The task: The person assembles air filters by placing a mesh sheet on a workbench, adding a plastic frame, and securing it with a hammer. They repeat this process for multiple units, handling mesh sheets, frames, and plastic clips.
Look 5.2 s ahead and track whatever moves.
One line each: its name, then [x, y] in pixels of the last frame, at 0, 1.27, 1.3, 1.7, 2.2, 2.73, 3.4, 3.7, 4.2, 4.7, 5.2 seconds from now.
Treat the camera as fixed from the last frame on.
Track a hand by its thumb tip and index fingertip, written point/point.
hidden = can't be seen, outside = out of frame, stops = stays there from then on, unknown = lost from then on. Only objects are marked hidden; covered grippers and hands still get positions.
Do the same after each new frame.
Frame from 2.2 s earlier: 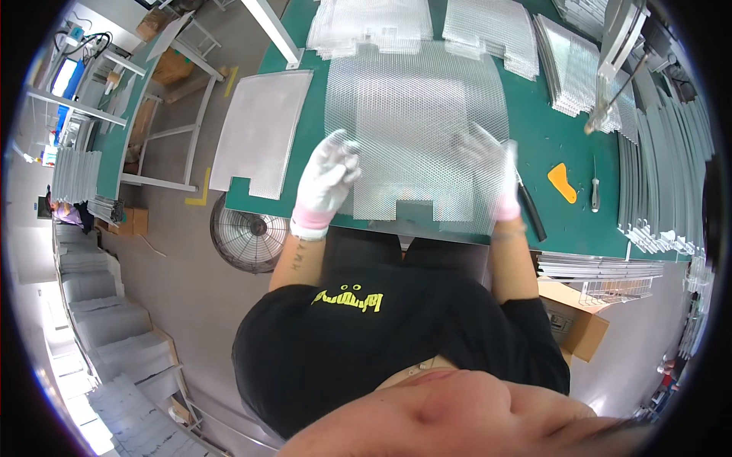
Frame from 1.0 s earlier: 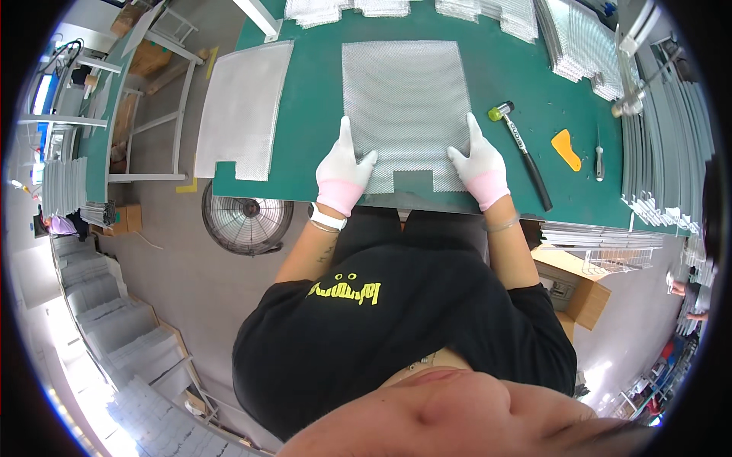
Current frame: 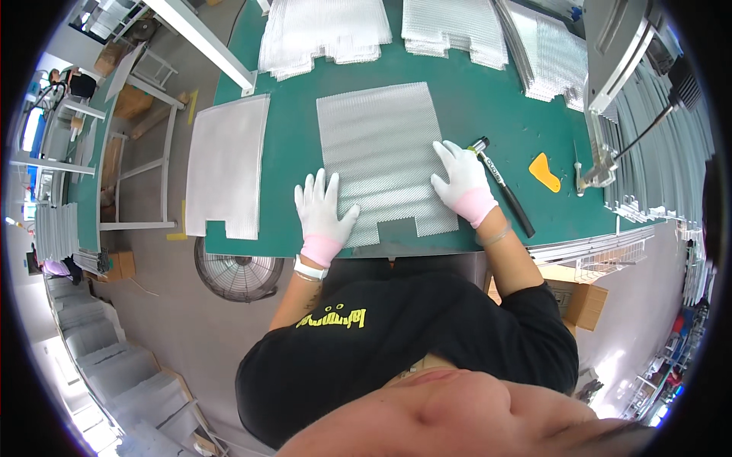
notched metal mesh sheet: [453, 26] outside outside [429, 4] [392, 152] stops
notched metal mesh sheet: [324, 27] [324, 27] [324, 27] [324, 27] [324, 27] [324, 27] [324, 27] [324, 27] [324, 27] outside [317, 24]
left hand: [355, 208]/[333, 174] [354, 185]/[340, 162] [355, 184]/[341, 162] [317, 169]/[307, 145] [352, 194]/[321, 161] [353, 196]/[327, 165] [352, 196]/[325, 167] [351, 195]/[341, 163] [337, 206]/[316, 176] [302, 135]/[282, 109] [295, 46]/[280, 49]
right hand: [437, 175]/[439, 143] outside outside [515, 91]/[514, 57] [455, 204]/[458, 178] [446, 204]/[449, 183] [444, 208]/[450, 187] [489, 150]/[494, 132] [368, 33]/[383, 25] outside [376, 34]/[391, 17]

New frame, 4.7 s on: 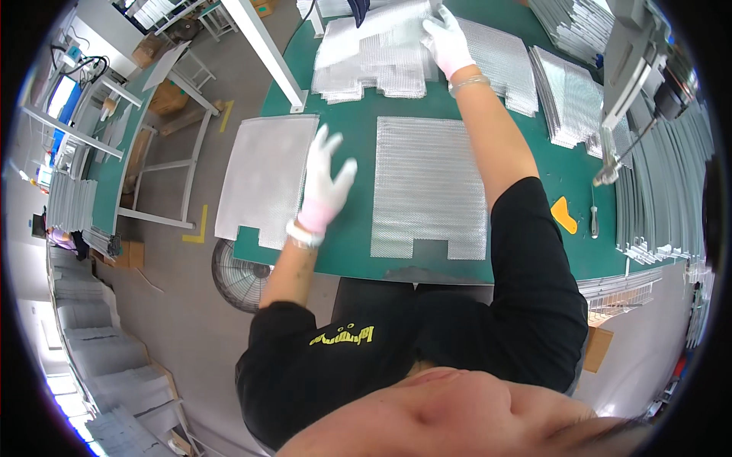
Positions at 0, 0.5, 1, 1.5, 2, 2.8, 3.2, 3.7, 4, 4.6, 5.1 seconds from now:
notched metal mesh sheet: [377, 31] [368, 57] [380, 43] [434, 181] [427, 185] [428, 187] [427, 187] [425, 184] [427, 186] [431, 189] [433, 189]
left hand: [348, 160]/[331, 132] [342, 73]/[325, 74] [328, 73]/[323, 59] [391, 236]/[373, 199] [394, 233]/[376, 202] [392, 232]/[377, 202] [390, 227]/[375, 201] [387, 138]/[372, 126] [385, 143]/[368, 126] [379, 234]/[363, 210] [377, 237]/[359, 210]
right hand: [424, 24]/[435, 9] [419, 73]/[432, 57] [451, 59]/[469, 36] [482, 240]/[492, 217] [470, 238]/[478, 216] [468, 240]/[476, 219] [481, 226]/[489, 205] [472, 142]/[475, 122] [473, 150]/[481, 130] [476, 247]/[481, 221] [482, 242]/[487, 219]

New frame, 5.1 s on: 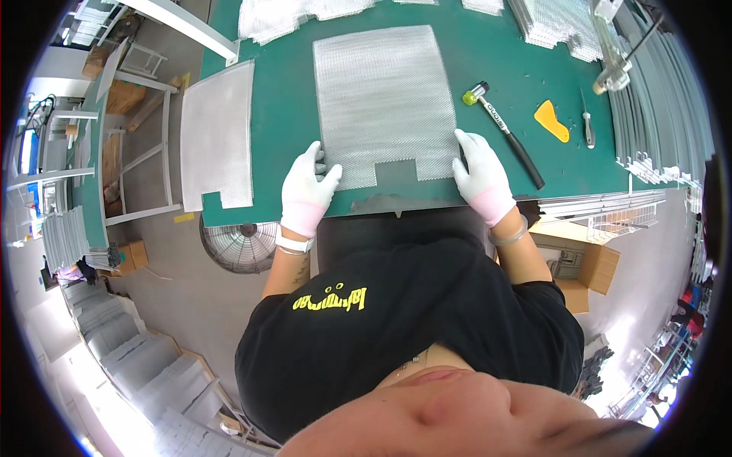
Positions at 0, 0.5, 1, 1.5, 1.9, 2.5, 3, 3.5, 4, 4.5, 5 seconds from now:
notched coarse metal mesh sheet: [560, 23] [565, 13] [588, 0] [496, 49] [513, 58] [592, 47] [556, 8] [568, 17] [490, 60] [385, 100] [382, 106]
left hand: [339, 169]/[317, 144] [311, 165]/[288, 146] [335, 164]/[320, 137] [393, 83]/[406, 75] [434, 70]/[424, 45] [501, 27]/outside [518, 1]/outside [531, 26]/[539, 13] [405, 126]/[386, 93] [349, 158]/[319, 135] [352, 157]/[322, 133]
right hand: [459, 157]/[461, 130] [591, 50]/[591, 33] [623, 42]/[625, 30] [528, 117]/[523, 96] [551, 112]/[551, 95] [601, 137]/[607, 121] [585, 79]/[583, 64] [601, 99]/[620, 95] [521, 157]/[548, 120] [445, 159]/[453, 130] [441, 156]/[446, 129]

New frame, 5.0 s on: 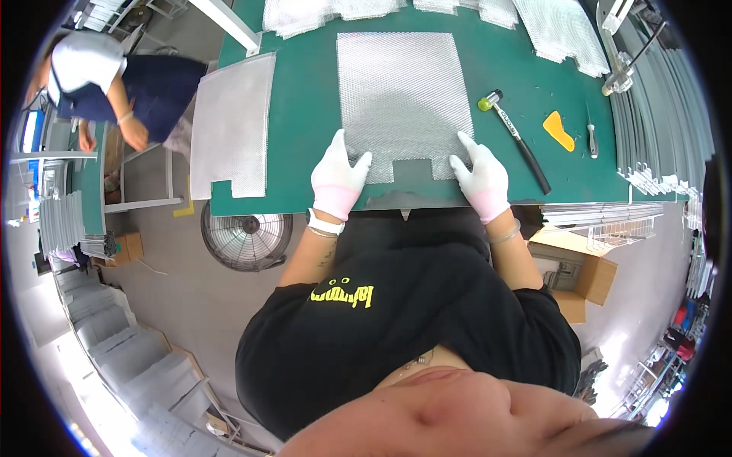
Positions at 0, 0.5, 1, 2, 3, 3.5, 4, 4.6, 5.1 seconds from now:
notched coarse metal mesh sheet: [404, 106] [412, 104] [421, 98] stops
stack of gray plastic clips: hidden hidden hidden hidden hidden hidden [514, 258] [557, 265] [537, 197]
left hand: [368, 155]/[340, 129] [359, 153]/[347, 118] [408, 134]/[406, 102] [483, 188]/[496, 159] [478, 186]/[490, 157] [484, 187]/[494, 158] [477, 185]/[497, 160] [516, 244]/[529, 212] [562, 226]/[547, 165]
right hand: [455, 159]/[461, 134] [462, 156]/[475, 132] [527, 268]/[531, 260] [499, 250]/[502, 235] [507, 248]/[506, 244] [507, 252]/[508, 243] [513, 255]/[515, 244] [551, 277]/[566, 250] [542, 230]/[562, 170]

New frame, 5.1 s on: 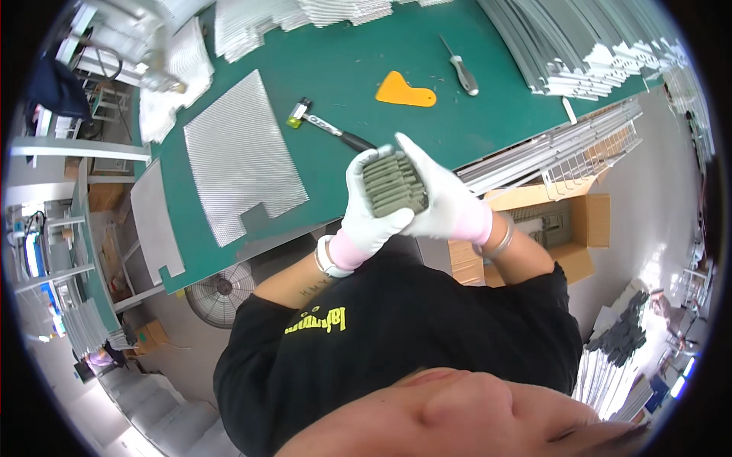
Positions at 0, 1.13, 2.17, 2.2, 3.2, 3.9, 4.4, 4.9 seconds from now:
notched coarse metal mesh sheet: [240, 158] [240, 158] [240, 158] [240, 158] [240, 158] [240, 158] [240, 158] [243, 185]
stack of gray plastic clips: [393, 186] [398, 42] stops
stack of gray plastic clips: hidden hidden [494, 225] [494, 226] [496, 237] [460, 24] stops
left hand: [412, 215]/[376, 146] [399, 194]/[398, 148] [378, 196]/[380, 154] [377, 195]/[382, 152] [390, 199]/[389, 156] [348, 246]/[314, 211] [250, 239]/[231, 220] [272, 260]/[257, 244]
right hand: [400, 226]/[400, 141] [499, 239]/[499, 235] [472, 228]/[494, 218] [471, 227]/[492, 218] [482, 242]/[504, 233] [485, 49]/[449, 11] [488, 50]/[484, 37] [485, 54]/[484, 44]

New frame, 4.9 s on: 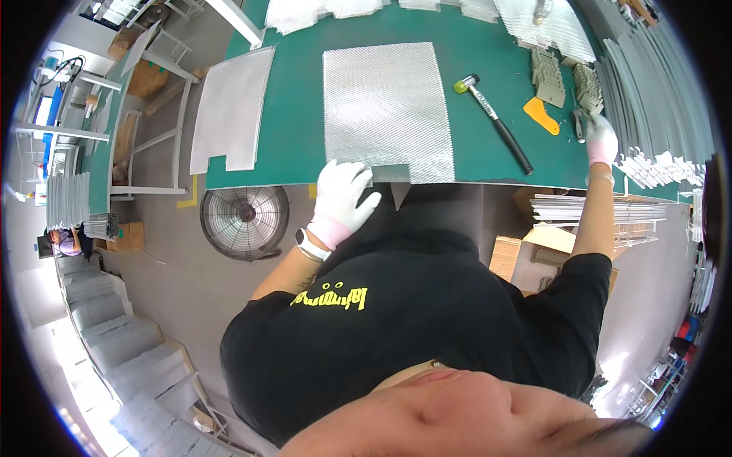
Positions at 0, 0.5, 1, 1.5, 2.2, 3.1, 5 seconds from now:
notched coarse metal mesh sheet: [387, 112] [381, 118] [381, 118] [381, 118] [381, 118] [403, 136] [414, 106]
single gray plastic clip: [588, 120] [382, 241] [399, 206] [399, 201] [396, 203] [436, 213] [547, 241]
left hand: [373, 195]/[368, 173] [377, 222]/[388, 222] [372, 197]/[380, 194] [370, 192]/[385, 197] [382, 196]/[395, 204] [435, 185]/[448, 150] [435, 198]/[429, 192]
right hand: [590, 118]/[592, 111] [387, 245]/[381, 228] [406, 203]/[398, 198] [405, 197]/[398, 197] [426, 190]/[424, 198] [452, 199]/[437, 194] [537, 220]/[533, 218]

